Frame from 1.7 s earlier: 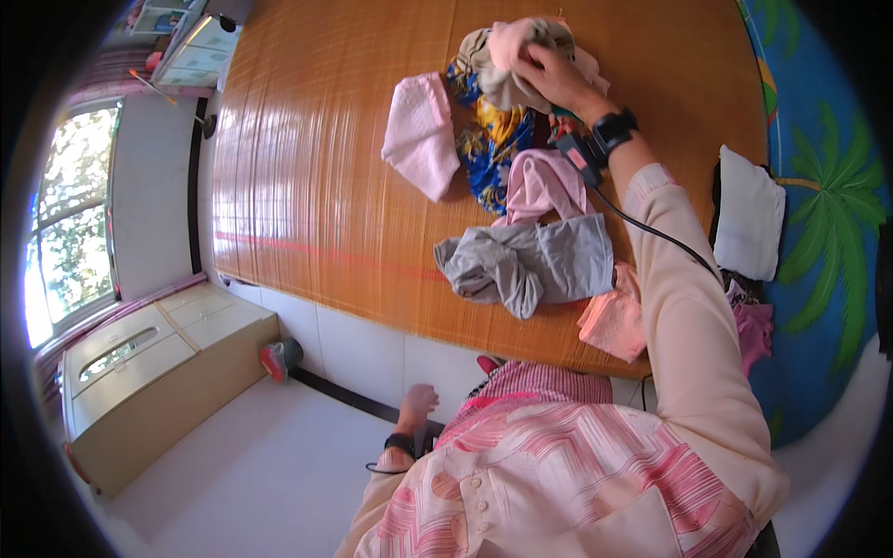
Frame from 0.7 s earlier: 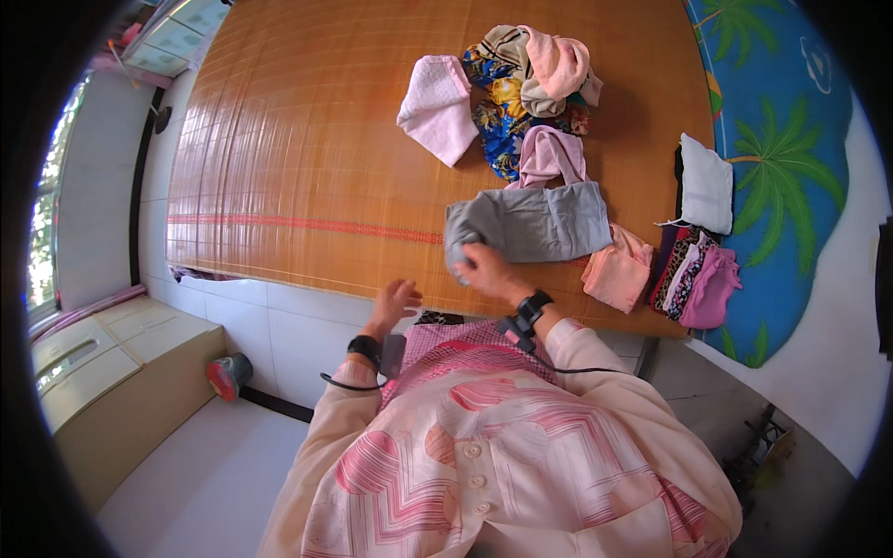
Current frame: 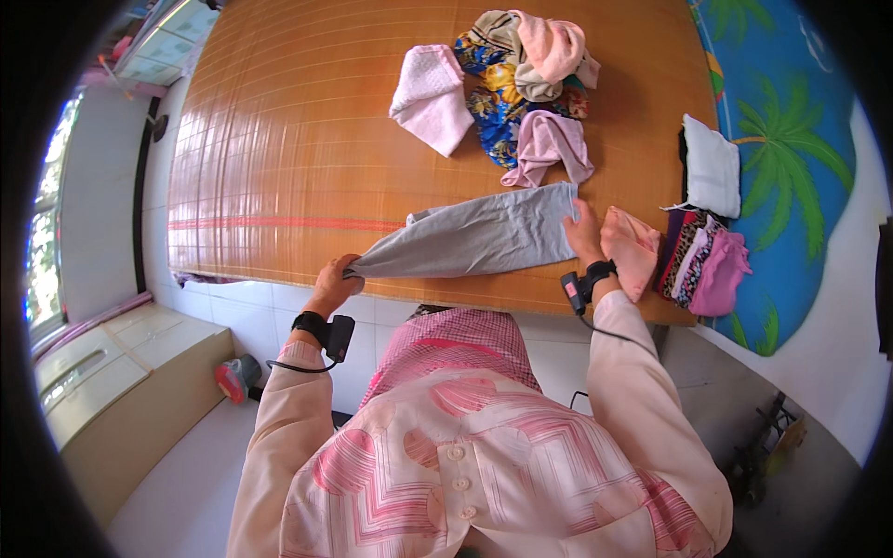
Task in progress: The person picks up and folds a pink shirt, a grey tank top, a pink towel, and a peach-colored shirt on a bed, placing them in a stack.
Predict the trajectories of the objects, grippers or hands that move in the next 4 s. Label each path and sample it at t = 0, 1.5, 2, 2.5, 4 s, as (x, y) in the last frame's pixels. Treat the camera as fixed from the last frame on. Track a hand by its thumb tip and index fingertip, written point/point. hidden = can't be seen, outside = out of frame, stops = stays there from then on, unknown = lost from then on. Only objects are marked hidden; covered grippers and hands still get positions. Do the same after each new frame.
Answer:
grey tank top: (477, 236) (423, 244) (389, 265) (155, 256) (233, 188)
left hand: (360, 277)/(362, 259) (446, 294)/(448, 280) (360, 329)/(364, 319) (110, 320)/(103, 306) (229, 285)/(233, 275)
right hand: (566, 216)/(573, 200) (516, 214)/(524, 198) (475, 244)/(473, 251) (206, 85)/(197, 87) (335, 121)/(334, 126)

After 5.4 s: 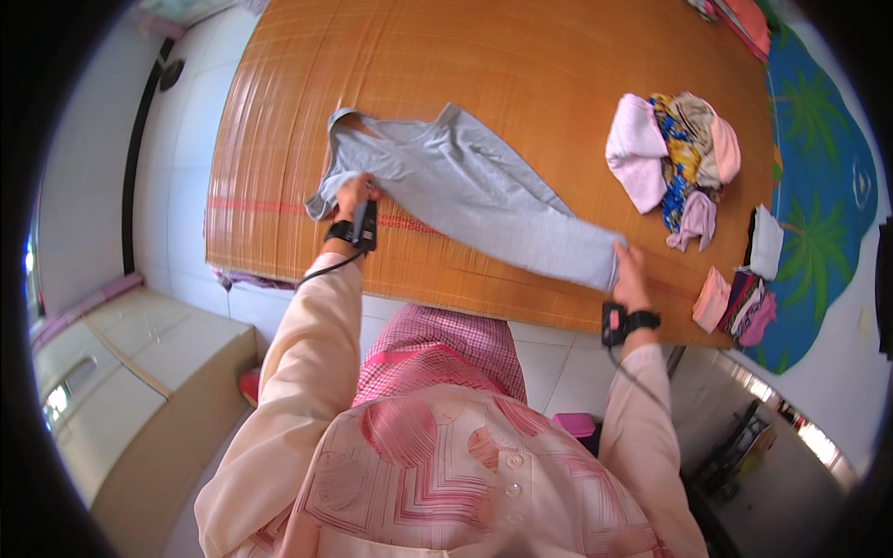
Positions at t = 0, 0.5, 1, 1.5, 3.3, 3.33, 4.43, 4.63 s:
grey tank top: (467, 188) (527, 129) (479, 201) (469, 212) (491, 231) (491, 232) (465, 242) (459, 237)
left hand: (369, 174)/(371, 180) (348, 111)/(343, 113) (339, 214)/(343, 210) (288, 237)/(284, 238) (396, 186)/(406, 179) (393, 194)/(404, 188) (385, 252)/(398, 246) (390, 254)/(393, 247)
right hand: (617, 244)/(613, 243) (654, 206)/(648, 209) (585, 276)/(586, 278) (577, 286)/(581, 289) (611, 270)/(612, 264) (608, 277)/(609, 271) (572, 314)/(573, 308) (572, 292)/(581, 297)

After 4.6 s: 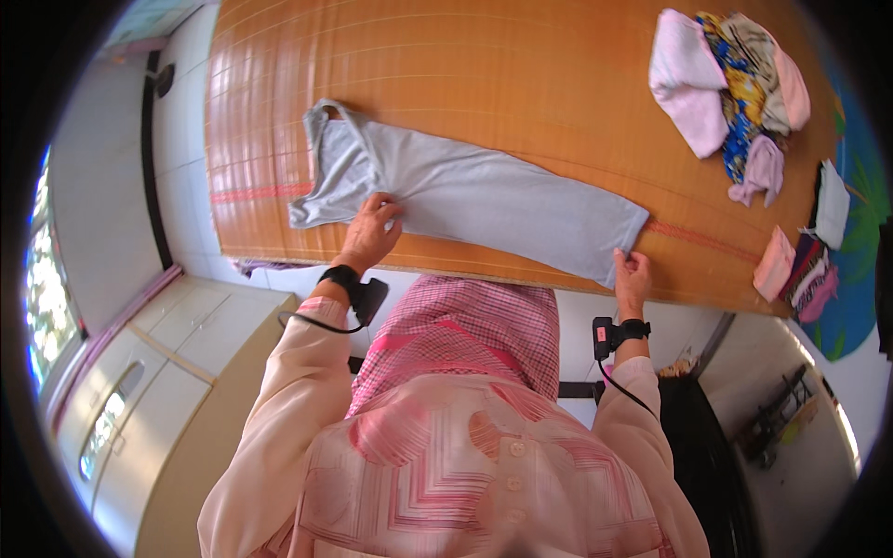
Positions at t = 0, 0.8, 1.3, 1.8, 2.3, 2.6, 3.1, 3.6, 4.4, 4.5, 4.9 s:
grey tank top: (474, 193) (500, 208) (74, 396) hidden (78, 221) (73, 192) (340, 159) (500, 160) (505, 174) (500, 174) (508, 183)
left hand: (395, 221)/(398, 213) (426, 238)/(429, 227) (383, 273)/(386, 267) (354, 257)/(356, 245) (326, 198)/(276, 143) (241, 171)/(211, 150) (347, 212)/(328, 188) (313, 186)/(310, 180) (339, 110)/(344, 105) (338, 114)/(346, 109) (346, 148)/(338, 144)
right hand: (616, 252)/(627, 258) (660, 221)/(655, 205) unknown

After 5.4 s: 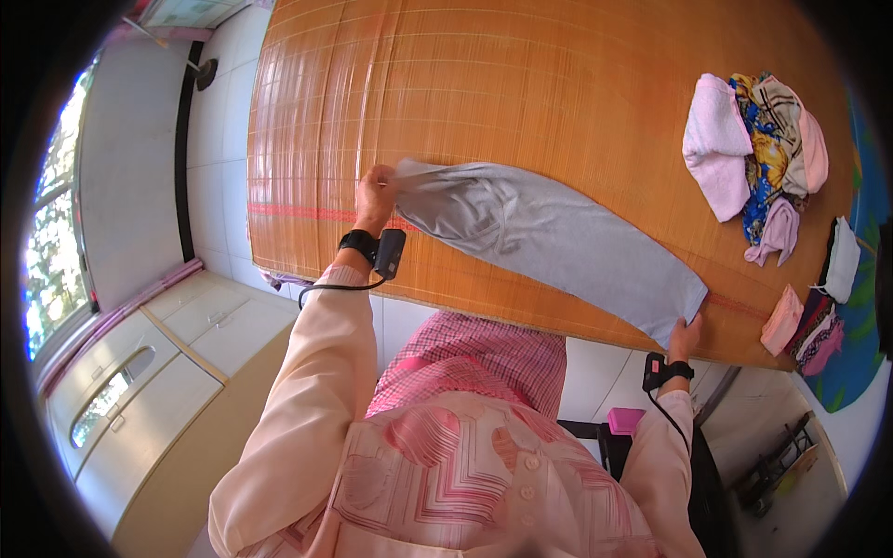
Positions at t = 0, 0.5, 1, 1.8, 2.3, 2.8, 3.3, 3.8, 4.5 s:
grey tank top: (551, 237) (597, 251) (603, 258) (606, 260) (585, 252) (606, 250) (598, 256) (630, 265) (639, 272)
left hand: (393, 180)/(392, 174) (496, 225)/(497, 212) (561, 260)/(564, 245) (494, 208)/(486, 203) (505, 244)/(501, 235) (576, 251)/(574, 242) (526, 232)/(514, 215) (568, 262)/(562, 247) (582, 259)/(579, 245)
right hand: (682, 316)/(695, 309) (640, 284)/(646, 273) (612, 277)/(607, 269) (563, 249)/(566, 230) (543, 231)/(529, 224) (593, 249)/(583, 253) (598, 255)/(603, 249) (588, 256)/(585, 246) (650, 282)/(647, 278)

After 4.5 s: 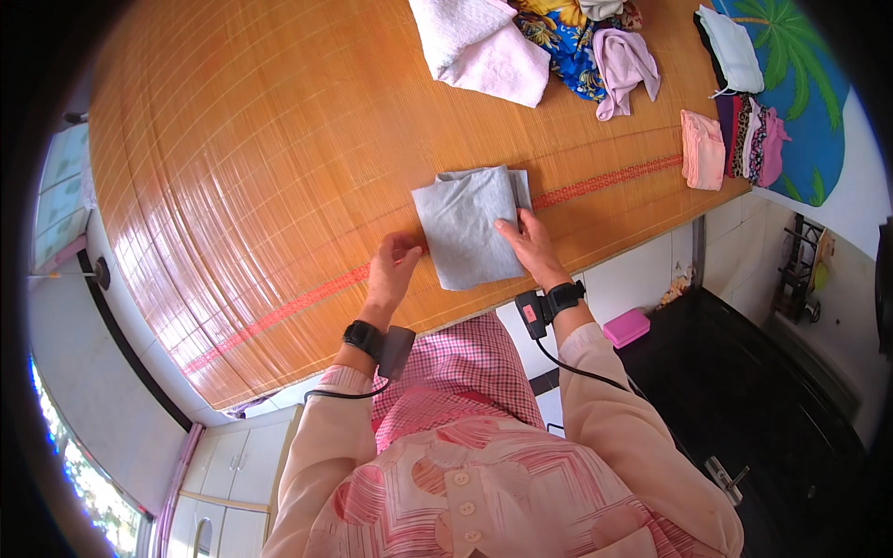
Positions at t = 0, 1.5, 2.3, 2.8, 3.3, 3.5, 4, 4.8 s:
grey tank top: (472, 226) (680, 171) (714, 153) stops
pink towel: (477, 49) (477, 49) (474, 38) (476, 35) (473, 55) (473, 62) outside (287, 444)
left hand: (417, 249)/(410, 237) (422, 237)/(418, 230) (436, 237)/(423, 232) (440, 238)/(428, 232) (441, 237)/(430, 233) (442, 237)/(431, 232) (436, 235)/(426, 228) (325, 385)/(360, 325)
right hand: (500, 222)/(503, 217) (700, 179)/(712, 174) (529, 80)/(537, 66) (573, 70)/(566, 64) (443, 48)/(438, 29) (439, 57)/(434, 56) outside (324, 456)/(324, 446)

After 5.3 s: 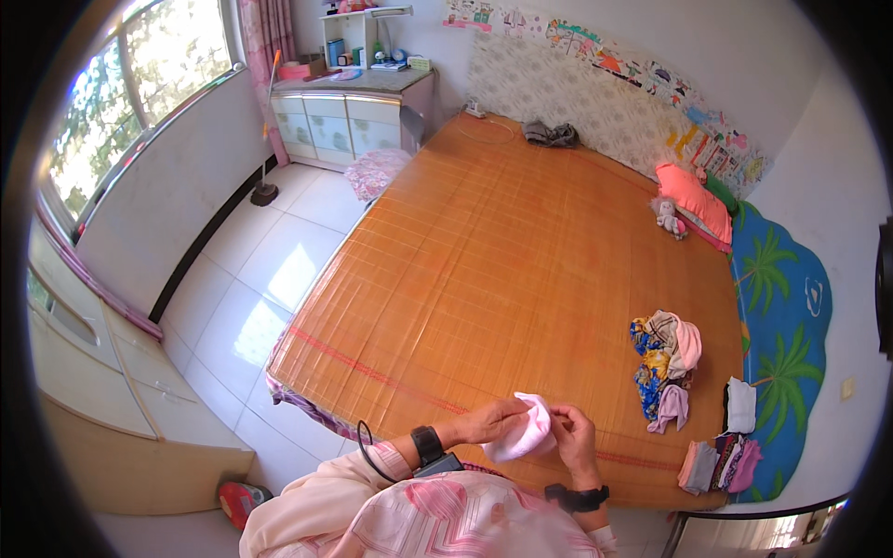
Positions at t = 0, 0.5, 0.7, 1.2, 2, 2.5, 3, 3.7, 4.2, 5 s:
pink towel: (525, 430) (490, 400) (487, 419) (506, 422) (495, 414) (520, 389) (515, 399) (509, 408) (510, 415) (505, 402)
left hand: (520, 418)/(530, 414) (497, 391)/(504, 390) (471, 364)/(486, 368) (515, 403)/(514, 389) (512, 397)/(510, 388) (506, 375)/(508, 369) (525, 375)/(533, 374) (479, 358)/(476, 362) (379, 341)/(375, 338) (395, 308)/(388, 301)
right hand: (548, 416)/(552, 409) (512, 414)/(517, 404) (517, 416)/(522, 412) (521, 387)/(518, 387) (525, 388)/(518, 393) (571, 366)/(561, 365) (548, 374)/(543, 367) (584, 405)/(580, 399) (671, 446)/(670, 443) (640, 422)/(645, 419)

